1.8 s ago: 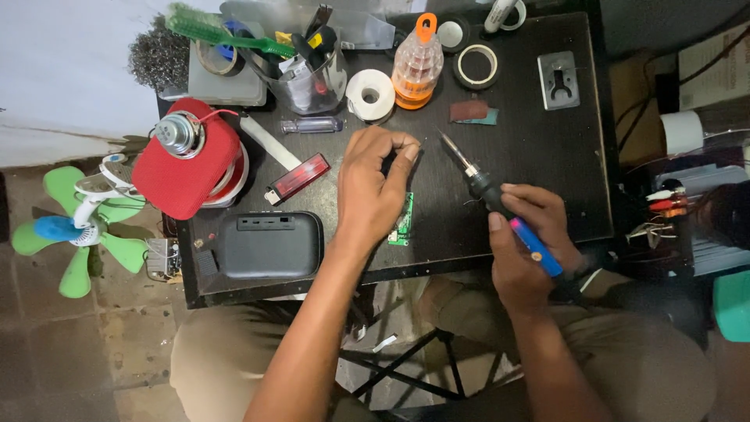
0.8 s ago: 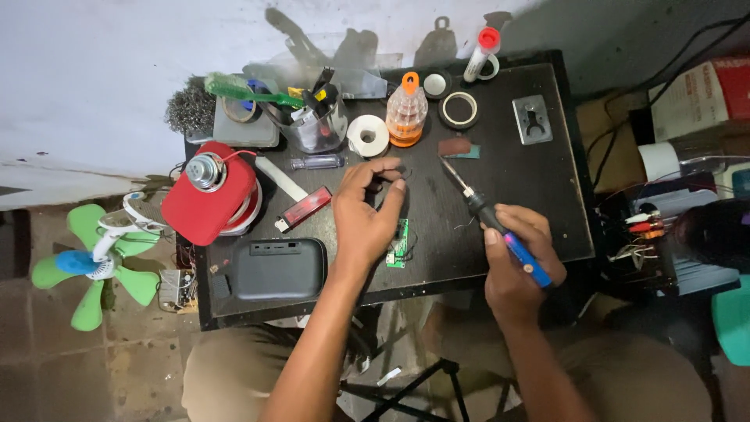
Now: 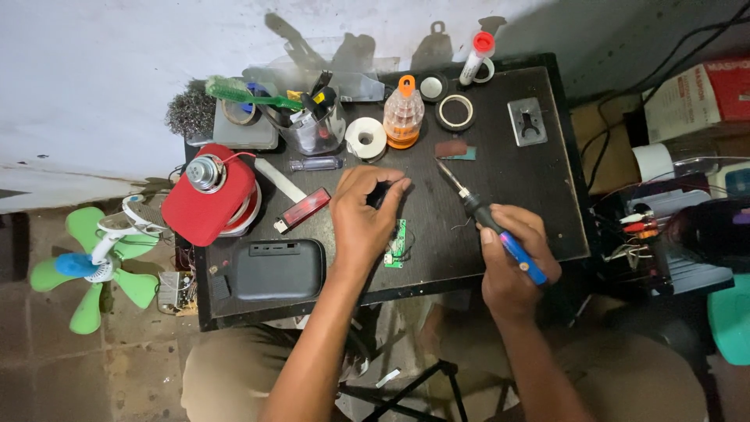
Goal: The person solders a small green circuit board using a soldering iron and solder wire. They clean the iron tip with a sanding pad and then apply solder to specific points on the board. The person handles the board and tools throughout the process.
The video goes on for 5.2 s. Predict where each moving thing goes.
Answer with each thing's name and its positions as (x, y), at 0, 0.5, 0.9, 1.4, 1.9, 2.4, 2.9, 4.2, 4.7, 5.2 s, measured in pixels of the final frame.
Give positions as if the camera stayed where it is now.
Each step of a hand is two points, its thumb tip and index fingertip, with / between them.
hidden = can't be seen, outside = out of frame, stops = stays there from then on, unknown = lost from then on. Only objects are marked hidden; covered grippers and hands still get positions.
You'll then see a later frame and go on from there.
blue and black soldering iron: (482, 216) (491, 205) (493, 199) (492, 196) (492, 195) (526, 176) (579, 157) (503, 184) (498, 186) (488, 195)
left hand: (406, 178)/(401, 177) (405, 184)/(404, 181) (402, 187)/(402, 180) (405, 180)/(417, 151) (405, 174)/(412, 153) (408, 170)/(401, 155) (418, 176)/(415, 168) (402, 173)/(397, 172) (395, 168)/(394, 168) (393, 169)/(394, 171)
right hand: (489, 228)/(494, 216) (491, 215)/(499, 203) (494, 208)/(502, 196) (496, 207)/(501, 192) (494, 206)/(500, 192) (538, 188)/(543, 169) (588, 170)/(594, 154) (519, 197)/(517, 181) (515, 200)/(514, 184) (499, 205)/(499, 191)

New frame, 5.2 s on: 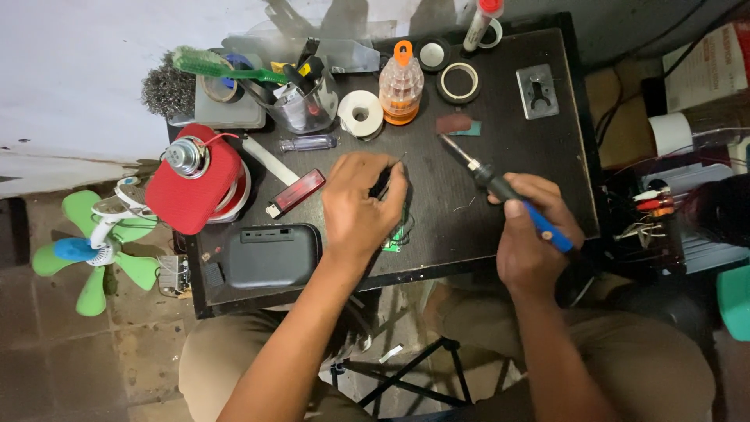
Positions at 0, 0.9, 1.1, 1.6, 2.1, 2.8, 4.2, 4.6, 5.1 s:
blue and black soldering iron: (500, 189) (456, 223) (454, 222) (459, 220) (491, 195) (487, 198) stops
right hand: (512, 201)/(512, 184) (453, 243)/(457, 227) (451, 243)/(455, 227) (460, 238)/(467, 222) (511, 208)/(508, 190) (504, 210)/(504, 191) stops

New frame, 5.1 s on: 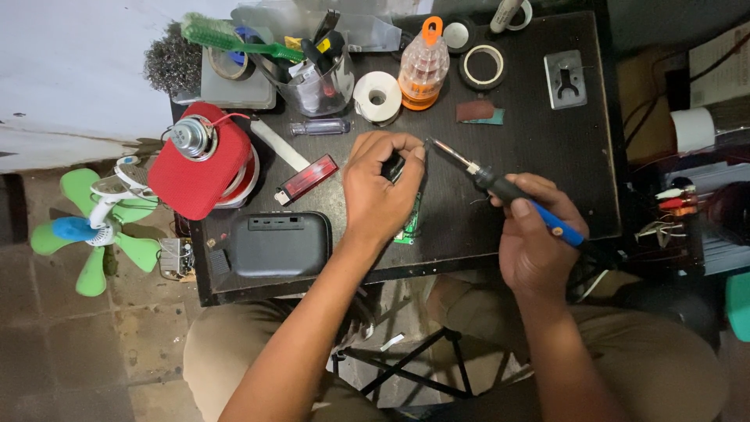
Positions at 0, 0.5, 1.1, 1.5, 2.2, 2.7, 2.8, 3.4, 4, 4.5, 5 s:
blue and black soldering iron: (503, 190) (510, 188) (514, 186) (510, 189) (480, 207) stops
right hand: (521, 203)/(522, 186) (525, 204)/(529, 185) (526, 203)/(533, 185) (520, 205)/(528, 187) (483, 223)/(493, 205) (489, 222)/(501, 203) (484, 224)/(495, 204) (481, 219)/(495, 200) (482, 222)/(494, 202) stops

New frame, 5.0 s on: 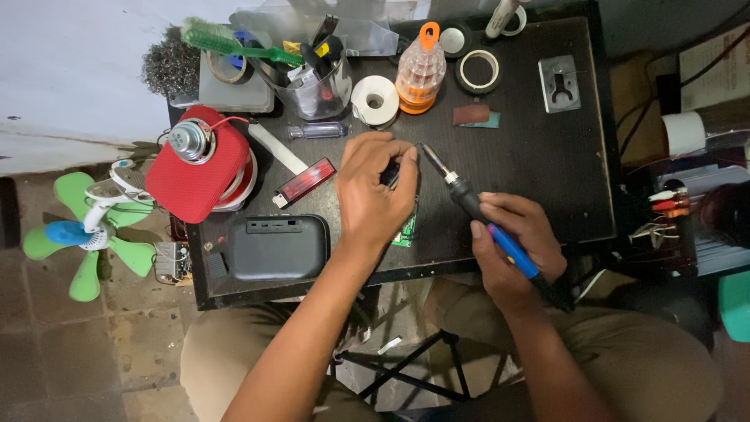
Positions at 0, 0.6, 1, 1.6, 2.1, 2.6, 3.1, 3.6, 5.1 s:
blue and black soldering iron: (473, 206) (480, 205) (472, 211) (468, 213) (467, 212) (467, 212) (467, 212) (467, 213) (518, 187)
right hand: (480, 221)/(491, 205) (480, 224)/(494, 206) (474, 223)/(485, 210) (462, 219)/(469, 210) (461, 228)/(473, 217) (466, 226)/(476, 213) (464, 224)/(475, 214) (466, 227)/(475, 214) (529, 205)/(539, 186)

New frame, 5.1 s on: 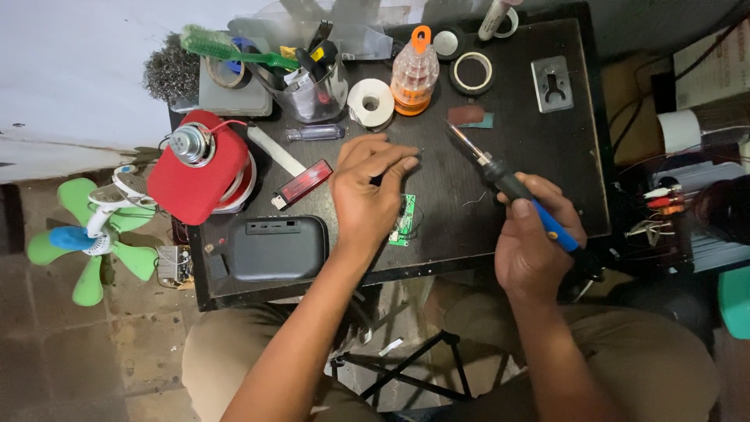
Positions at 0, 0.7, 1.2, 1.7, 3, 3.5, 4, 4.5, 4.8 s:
blue and black soldering iron: (511, 186) (529, 179) (536, 180) (528, 182) (505, 183) stops
left hand: (414, 154)/(413, 151) (416, 152)/(409, 137) (409, 160)/(399, 143) (411, 153)/(411, 150) stops
right hand: (522, 204)/(532, 186) (552, 197)/(547, 179) (563, 191)/(555, 171) (551, 192)/(547, 172) (525, 193)/(523, 175) (521, 197)/(521, 178) stops

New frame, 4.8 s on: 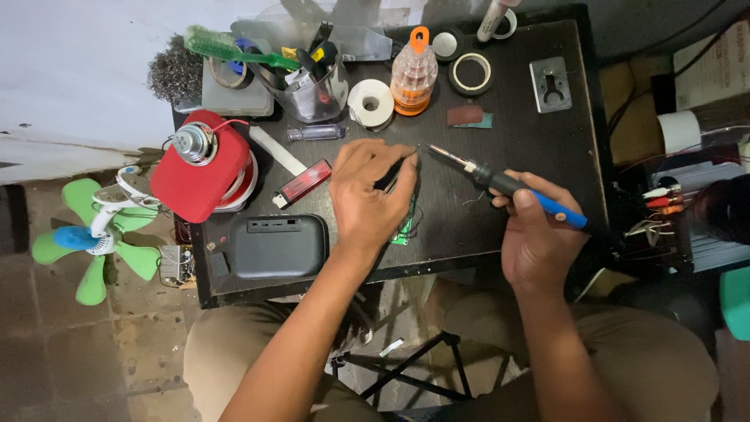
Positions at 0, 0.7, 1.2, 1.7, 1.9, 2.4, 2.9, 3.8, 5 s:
blue and black soldering iron: (503, 183) (530, 173) (497, 186) (459, 184) (471, 194) (477, 200) stops
red-brown and teal sanding pad: (469, 116) (469, 116) (469, 116) (469, 116) (469, 116) (494, 97) (551, 103) (536, 130) (601, 88)
small dark cylindrical battery: (388, 178) (383, 183) (401, 165) stops
left hand: (410, 152)/(410, 151) (400, 157)/(404, 149) (496, 206)/(493, 185) (477, 196)/(472, 183) (489, 212)/(478, 196) (493, 212)/(477, 202) (488, 216)/(481, 201) stops
right hand: (520, 196)/(524, 179) (547, 187)/(551, 169) (526, 202)/(518, 187) (561, 211)/(552, 215) (503, 108)/(522, 86) (497, 100)/(512, 85) (539, 105)/(539, 91) (514, 111)/(509, 112) (574, 84)/(570, 59)

